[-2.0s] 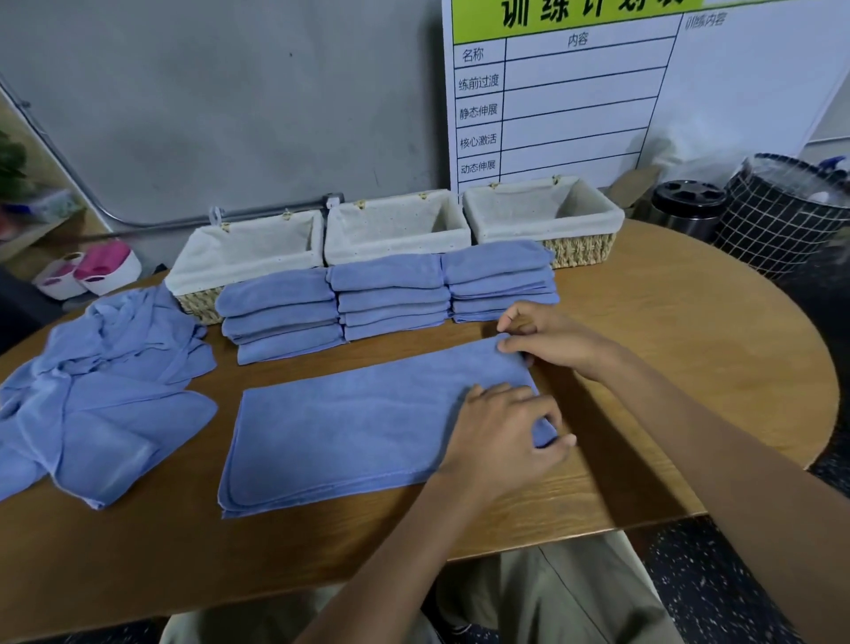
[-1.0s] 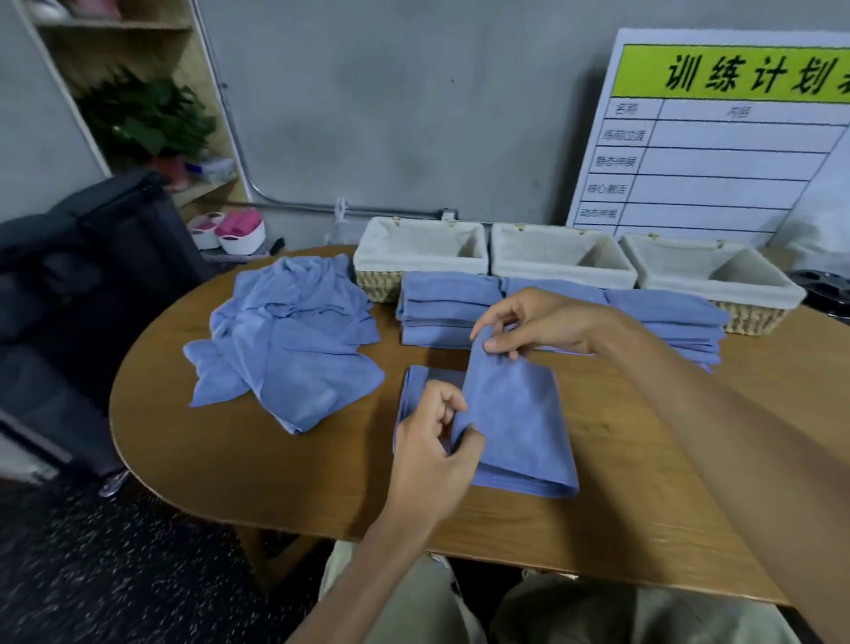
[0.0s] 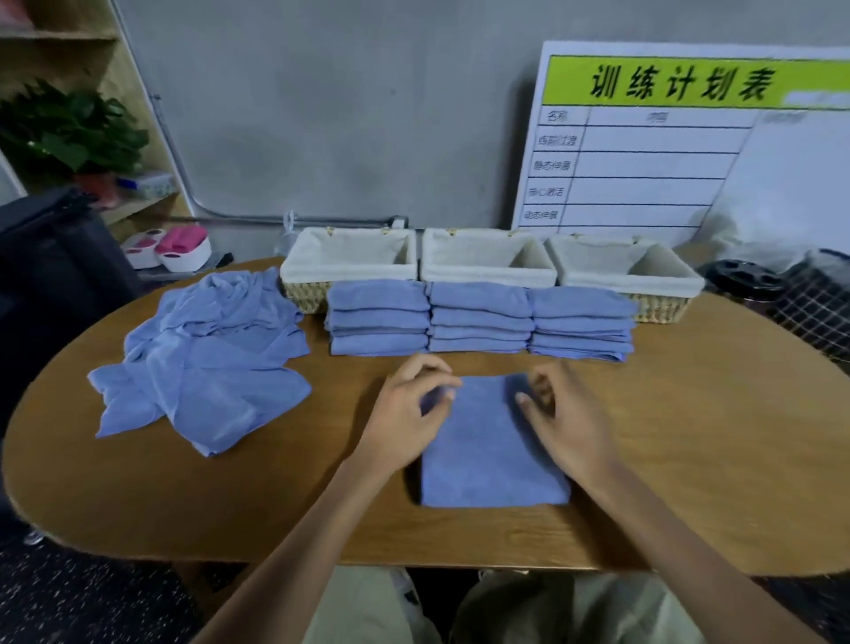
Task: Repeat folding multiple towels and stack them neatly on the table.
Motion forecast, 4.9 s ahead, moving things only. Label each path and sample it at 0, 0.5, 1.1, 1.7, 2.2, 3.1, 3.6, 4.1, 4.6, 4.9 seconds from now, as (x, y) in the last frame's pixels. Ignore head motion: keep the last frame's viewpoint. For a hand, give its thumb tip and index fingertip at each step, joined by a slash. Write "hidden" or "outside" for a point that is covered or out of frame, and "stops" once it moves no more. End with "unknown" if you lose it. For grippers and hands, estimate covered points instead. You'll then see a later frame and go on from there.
blue towel: (489, 445) (477, 435) (481, 442) (478, 424) (484, 427) (562, 409) (700, 364) (684, 336) (672, 330) (690, 333)
left hand: (449, 389)/(459, 385) (478, 497)/(481, 462) (441, 456)/(455, 460) (448, 371)/(438, 369) (478, 402)/(473, 406) (554, 413)/(571, 404) (655, 368)/(683, 363) (640, 329)/(657, 339) (615, 364)/(630, 350) (415, 391)/(419, 391)
right hand: (519, 393)/(532, 386) (511, 456)/(499, 432) (522, 510)/(513, 455) (509, 400)/(510, 388) (508, 435)/(529, 437) (599, 406)/(596, 389) (742, 370)/(738, 360) (710, 336)/(707, 330) (702, 337)/(694, 336) (493, 384)/(489, 380)

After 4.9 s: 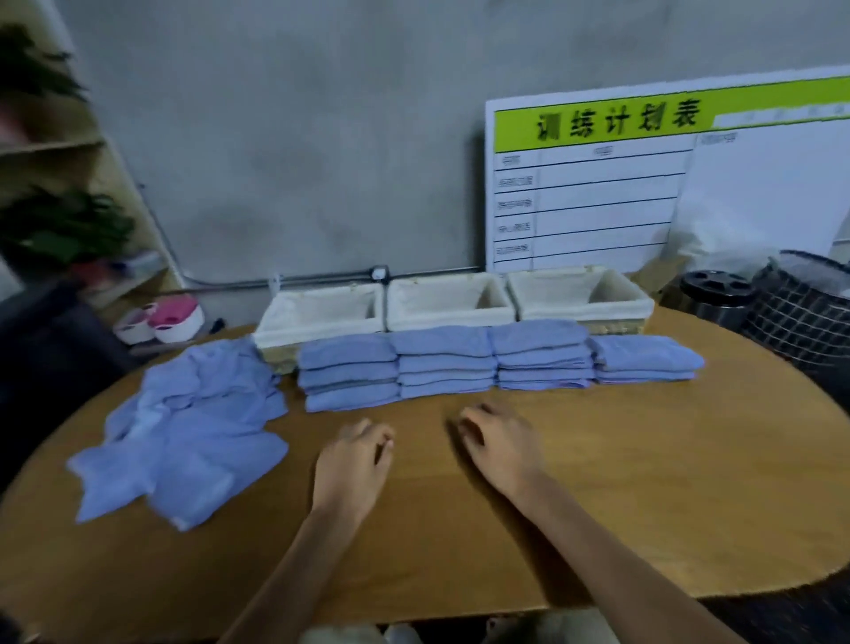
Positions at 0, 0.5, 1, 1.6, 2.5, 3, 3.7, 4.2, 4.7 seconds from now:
blue towel: (206, 458) (206, 458) (219, 455) (300, 452) (427, 450) (410, 448) (447, 418) (426, 410) (460, 459)
left hand: (387, 440)/(393, 439) (367, 448)/(376, 446) (218, 422)/(225, 419) (371, 407)/(377, 406) (350, 394)/(353, 396) (358, 399)/(329, 405) (326, 344)/(307, 363) (276, 313)/(248, 321) (323, 334)/(304, 343)
right hand: (463, 425)/(460, 421) (445, 440)/(440, 428) (442, 439)/(438, 433) (372, 419)/(371, 388) (526, 392)/(533, 378) (449, 414)/(459, 434) (557, 329)/(584, 346) (607, 274)/(679, 291) (550, 316)/(596, 322)

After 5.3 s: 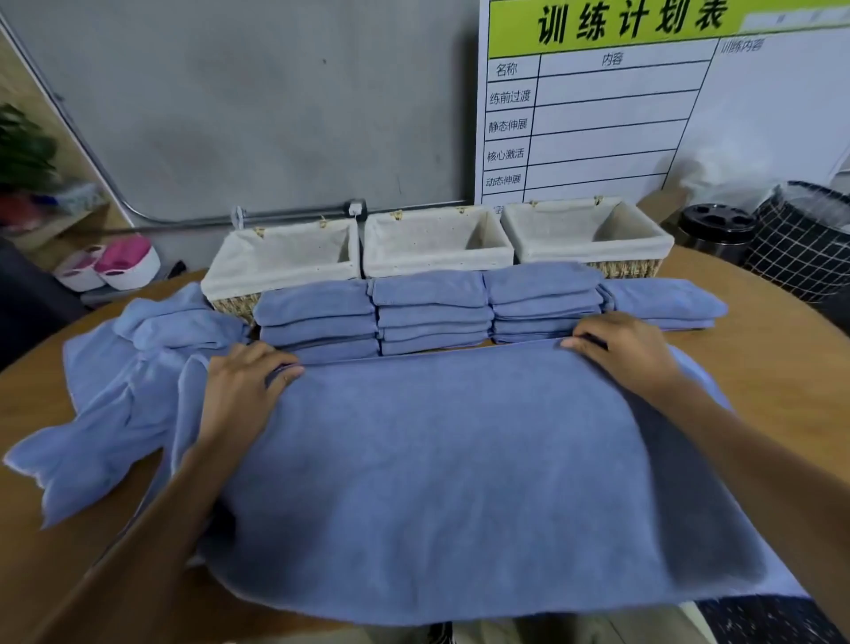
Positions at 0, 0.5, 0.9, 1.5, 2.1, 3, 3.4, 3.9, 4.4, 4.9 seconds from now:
blue towel: (445, 478) (430, 474) (429, 466) (437, 481) (433, 484) (422, 479) (431, 494) (431, 466) (427, 449) (428, 463)
left hand: (297, 363)/(290, 364) (237, 436)/(240, 411) (285, 441)/(279, 398) (328, 432)/(315, 376) (328, 434)/(314, 382) (321, 374)/(320, 375) (314, 388)/(316, 382) (293, 374)/(300, 365) (309, 412)/(304, 404) (281, 499)/(288, 484)
right hand: (565, 334)/(581, 341) (518, 393)/(514, 371) (519, 397)/(510, 358) (548, 402)/(539, 356) (590, 408)/(586, 362) (525, 351)/(528, 346) (540, 364)/(538, 366) (548, 346)/(553, 347) (549, 386)/(552, 394) (588, 458)/(572, 449)

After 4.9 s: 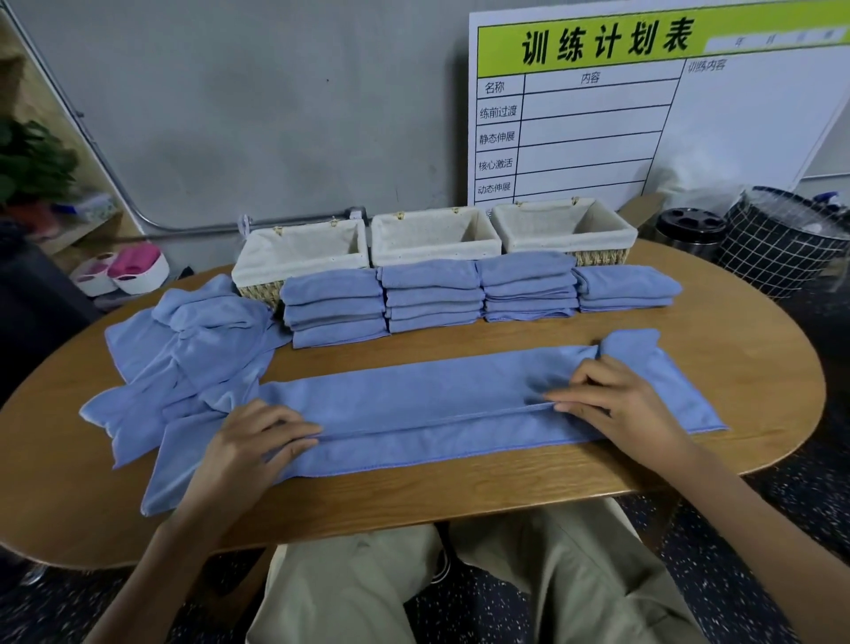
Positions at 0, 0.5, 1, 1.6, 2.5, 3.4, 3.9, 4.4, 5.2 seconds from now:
blue towel: (432, 412) (430, 412) (443, 411) (417, 414) (517, 394) (497, 391) (441, 410) stops
left hand: (313, 438)/(317, 429) (305, 467)/(319, 447) (405, 415)/(404, 386) (528, 422)/(512, 377) (706, 400)/(704, 400) (676, 408)/(659, 357) (586, 416)/(561, 367) (326, 431)/(305, 387) (281, 432)/(268, 400)
right hand: (561, 400)/(549, 397) (563, 430)/(553, 418) (556, 399)/(566, 406) (645, 403)/(665, 416) (754, 395)/(743, 395) (705, 411)/(695, 396) (593, 384)/(574, 365) (570, 388)/(562, 356) (479, 399)/(472, 358)

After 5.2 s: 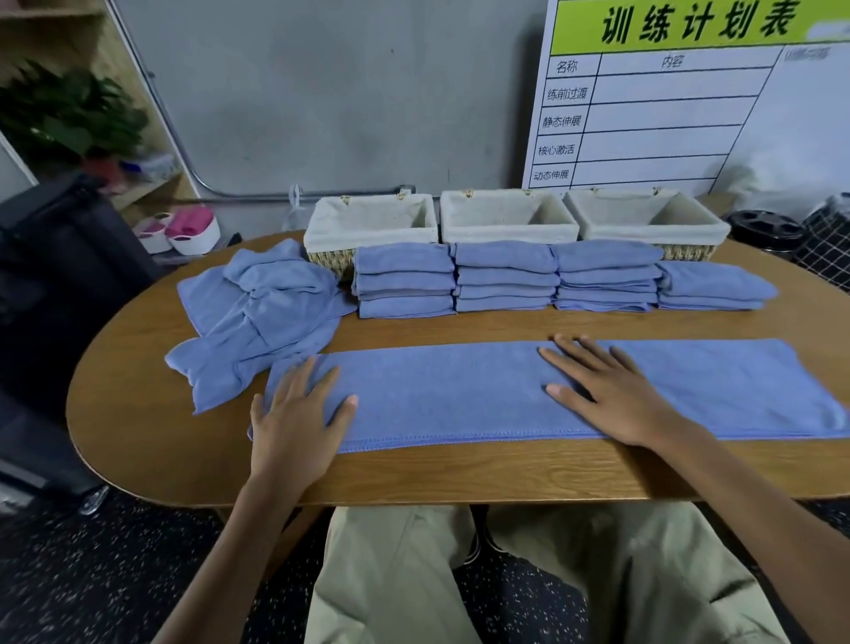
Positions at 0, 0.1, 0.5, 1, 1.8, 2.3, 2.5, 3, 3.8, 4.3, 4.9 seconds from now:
blue towel: (525, 390) (525, 390) (519, 393) (528, 391) (526, 395) (540, 393) (540, 393) (540, 393) (531, 388) (541, 387) (484, 391)
left hand: (350, 397)/(336, 366) (326, 385)/(320, 369) (276, 374)/(277, 352) (273, 387)/(281, 378) (282, 391)/(289, 378) (386, 409)/(362, 363) (397, 403)/(369, 356) (436, 417)/(411, 364) (758, 351)/(744, 341) (784, 325)/(802, 304) (503, 273)/(527, 281)
right hand: (557, 386)/(545, 344) (557, 385)/(544, 343) (547, 377)/(540, 355) (380, 433)/(375, 404) (371, 433)/(369, 432) (421, 432)/(407, 396) (472, 404)/(460, 373) (557, 396)/(555, 354) (782, 389)/(782, 376) (812, 381)/(831, 395) (561, 321)/(591, 349)

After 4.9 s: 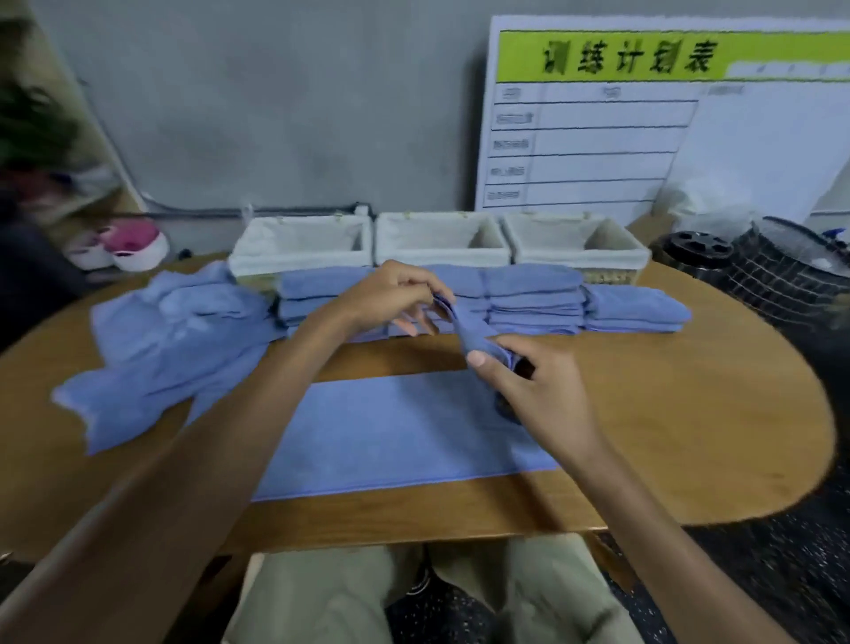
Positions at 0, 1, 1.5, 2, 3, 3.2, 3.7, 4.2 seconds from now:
blue towel: (398, 425) (331, 435) (433, 414) (430, 417) (385, 401) (365, 413) (446, 410) (464, 409)
left hand: (427, 300)/(450, 308) (278, 384)/(291, 373) (423, 424)/(404, 367) (527, 422)/(526, 416) (333, 399)/(315, 398) (302, 431)/(285, 423) (419, 439)/(435, 437) (435, 461)/(428, 447)
right hand: (472, 352)/(505, 380) (330, 383)/(336, 394) (499, 402)/(491, 363) (535, 361)/(543, 371) (356, 320)/(341, 297) (315, 359)/(300, 340) (435, 370)/(424, 367) (506, 488)/(495, 434)

